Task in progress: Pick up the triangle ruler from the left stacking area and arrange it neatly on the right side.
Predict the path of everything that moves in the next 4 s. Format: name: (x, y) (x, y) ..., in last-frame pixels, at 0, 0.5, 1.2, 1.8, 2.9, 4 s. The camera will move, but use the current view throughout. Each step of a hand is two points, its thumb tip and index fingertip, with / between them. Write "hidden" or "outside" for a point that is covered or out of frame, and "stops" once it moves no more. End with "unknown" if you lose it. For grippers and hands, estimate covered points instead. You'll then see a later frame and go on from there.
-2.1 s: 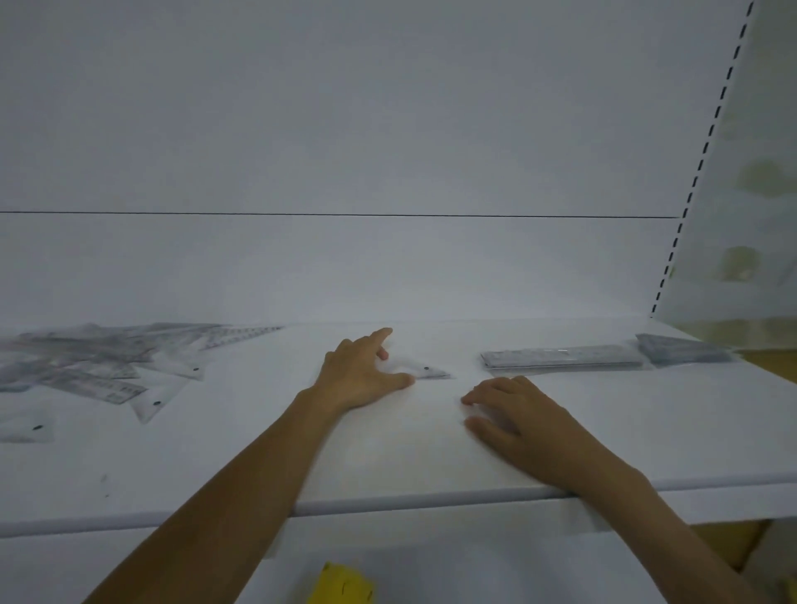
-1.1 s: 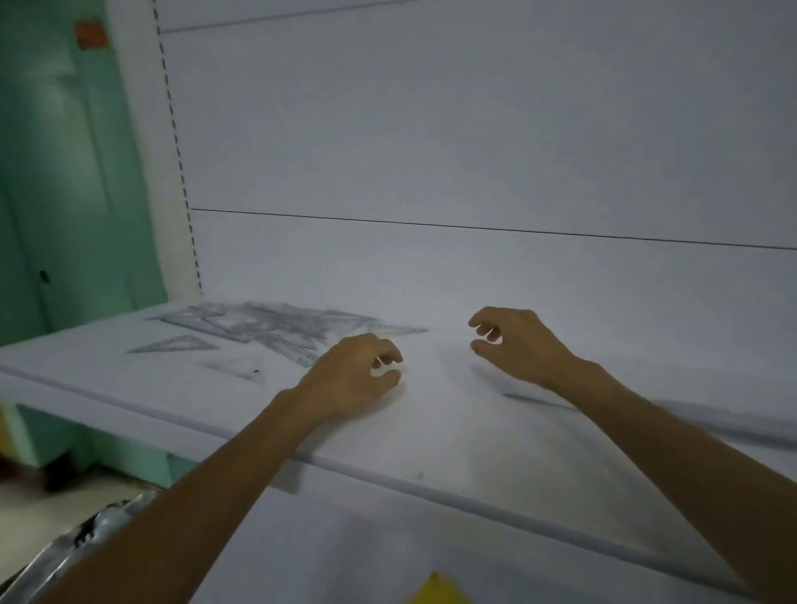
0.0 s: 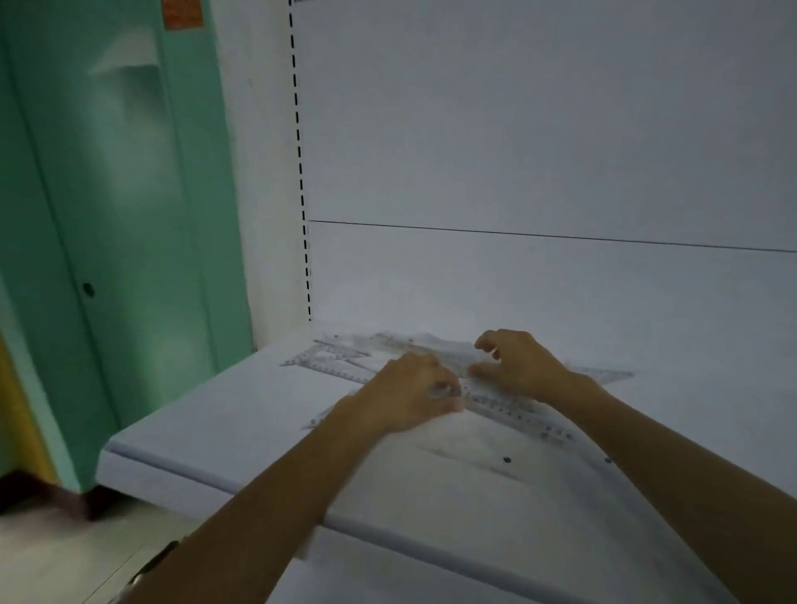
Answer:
clear straight ruler with bold numbers: (511, 415) (464, 394) (639, 422) outside outside outside
clear straight ruler: hidden (461, 357) (696, 385) outside outside outside
left hand: (465, 401)/(464, 389) (454, 380)/(454, 378) (578, 404)/(590, 376) outside outside outside
right hand: (467, 363)/(473, 344) (510, 359)/(513, 362) (756, 414)/(745, 397) outside outside outside

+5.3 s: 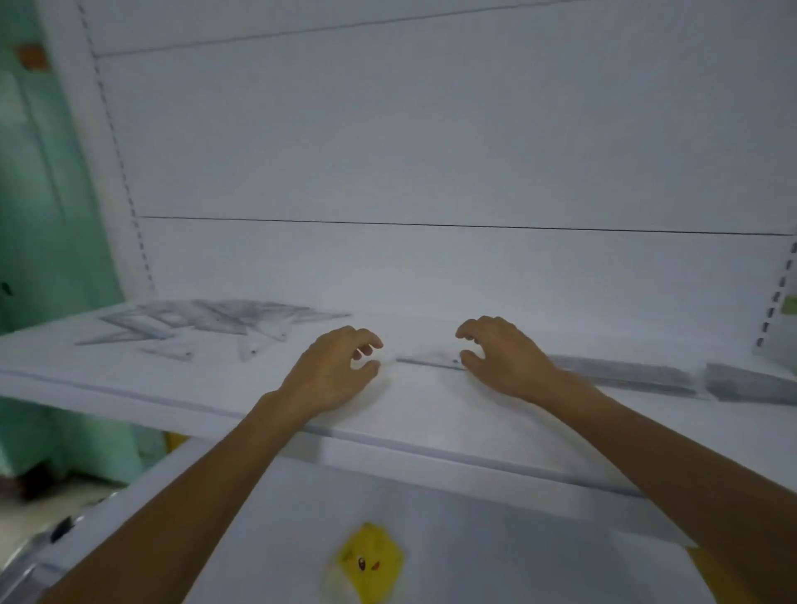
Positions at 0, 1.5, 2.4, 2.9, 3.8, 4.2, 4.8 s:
clear straight ruler with fine markings: (135, 326) (113, 319) (127, 287) (280, 333) (618, 372) (663, 346) (612, 348)
clear triangle ruler with black dot: hidden hidden (236, 305) (393, 347) (788, 453) outside (729, 378)
left hand: (379, 360)/(384, 346) (130, 327)/(146, 315) (148, 290)/(173, 277) (297, 333)/(319, 315) (587, 370)/(596, 356) (620, 349)/(629, 327) (556, 349)/(557, 331)
right hand: (460, 345)/(454, 326) (211, 309)/(230, 301) (235, 297)/(242, 290) (389, 355)/(408, 330) outside outside (751, 380)/(733, 371)

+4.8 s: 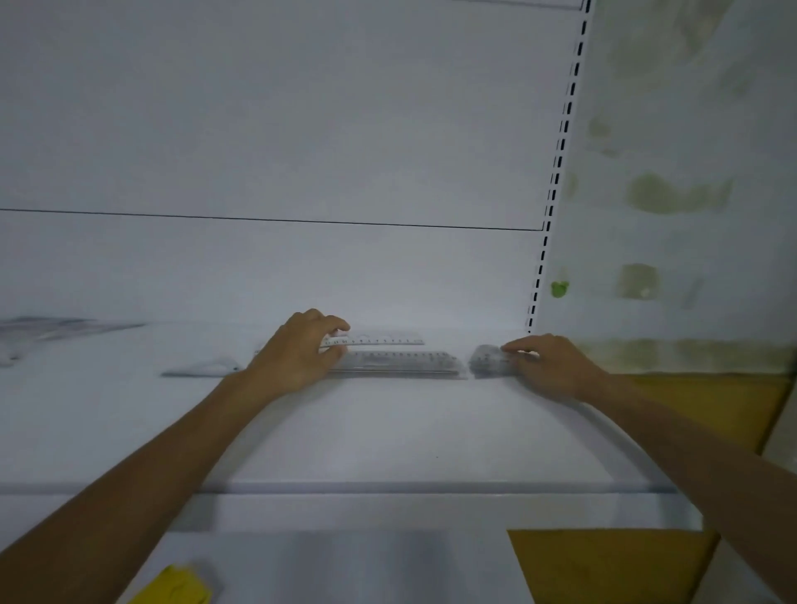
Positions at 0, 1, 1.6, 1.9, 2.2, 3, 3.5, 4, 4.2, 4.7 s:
clear straight ruler with fine markings: (371, 340) (386, 354) (367, 358) (367, 358) hidden hidden hidden hidden hidden hidden
left hand: (342, 345)/(348, 326) (376, 353)/(387, 345) (319, 357)/(332, 344) (73, 391)/(94, 373) outside outside outside outside outside outside
right hand: (514, 356)/(506, 349) (414, 418)/(401, 399) (397, 400)/(386, 366) (203, 362)/(196, 310) outside outside outside outside outside outside

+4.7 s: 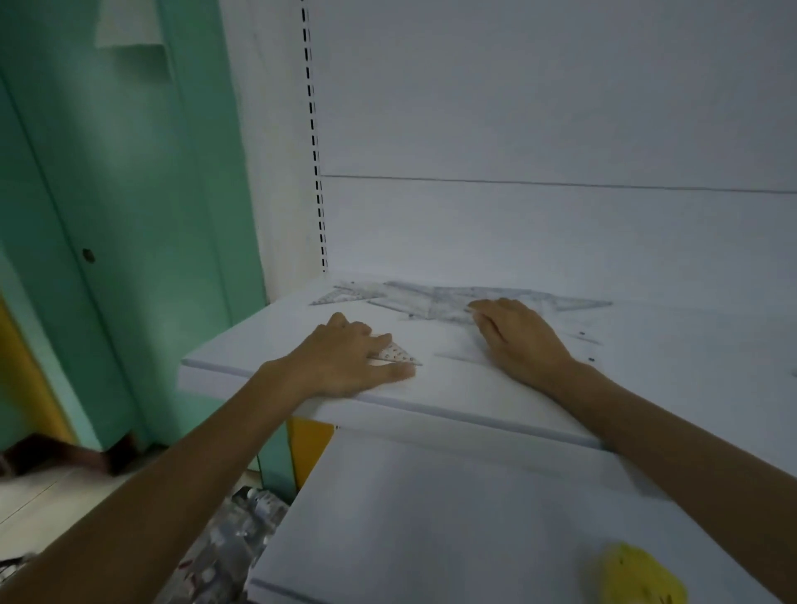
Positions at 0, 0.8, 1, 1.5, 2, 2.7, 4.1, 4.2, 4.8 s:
small triangle ruler with bold numbers: (392, 354) (489, 351) (601, 358) outside outside outside outside outside outside
clear triangle ruler: (458, 311) (527, 324) (655, 333) outside outside outside outside stops
left hand: (410, 370)/(391, 334) (488, 355)/(508, 314) (611, 376)/(617, 324) outside outside outside outside outside outside
right hand: (479, 313)/(467, 305) (526, 320)/(518, 299) (654, 335)/(645, 309) outside outside outside outside outside outside

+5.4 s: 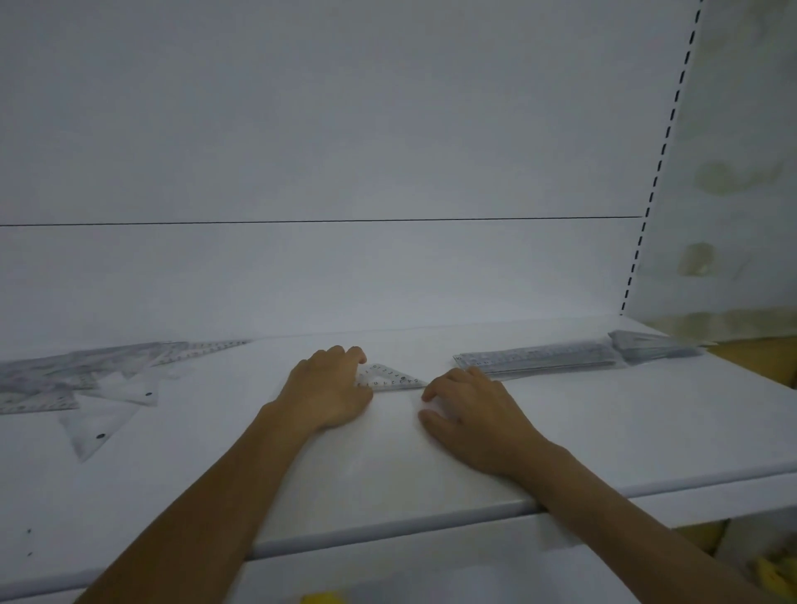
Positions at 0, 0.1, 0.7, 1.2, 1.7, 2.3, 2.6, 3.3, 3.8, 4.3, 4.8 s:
clear patterned straight ruler: hidden hidden hidden hidden hidden outside outside (181, 325) (498, 398) (591, 378) (537, 349)
long transparent triangle ruler: hidden hidden hidden hidden hidden outside outside (56, 371) (378, 411) (489, 368) (479, 327)
left hand: (369, 377)/(367, 351) (366, 381)/(367, 354) (296, 370)/(301, 357) outside outside outside outside (77, 386)/(95, 332) (389, 430)/(380, 369) (484, 393)/(467, 343) (473, 342)/(446, 312)
right hand: (416, 401)/(417, 386) (417, 403)/(418, 389) (378, 386)/(371, 362) (100, 370)/(111, 353) outside/(20, 360) outside/(16, 364) (27, 344)/(38, 339) (253, 355)/(249, 350) (525, 414)/(538, 381) (621, 392)/(619, 358) (560, 347)/(551, 338)

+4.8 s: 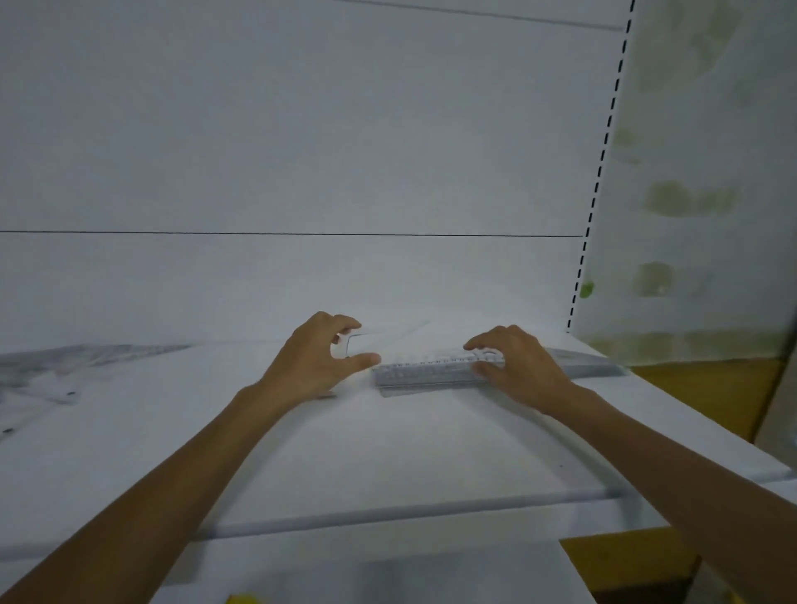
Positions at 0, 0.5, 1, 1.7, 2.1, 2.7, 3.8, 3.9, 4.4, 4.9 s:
clear patterned straight ruler: (442, 362) (460, 369) (454, 370) (454, 370) (454, 370) (454, 370) hidden hidden hidden hidden
long transparent triangle ruler: (376, 340) (416, 341) (561, 324) (593, 357) (590, 359) hidden hidden hidden hidden hidden
left hand: (377, 354)/(359, 324) (411, 356)/(386, 331) (543, 330)/(528, 306) (565, 355)/(560, 336) (553, 351)/(537, 333) outside outside outside outside outside
right hand: (470, 361)/(465, 352) (476, 370)/(461, 354) (608, 397)/(586, 388) (609, 393)/(586, 382) (608, 387)/(584, 371) (133, 416)/(135, 387) outside outside outside outside

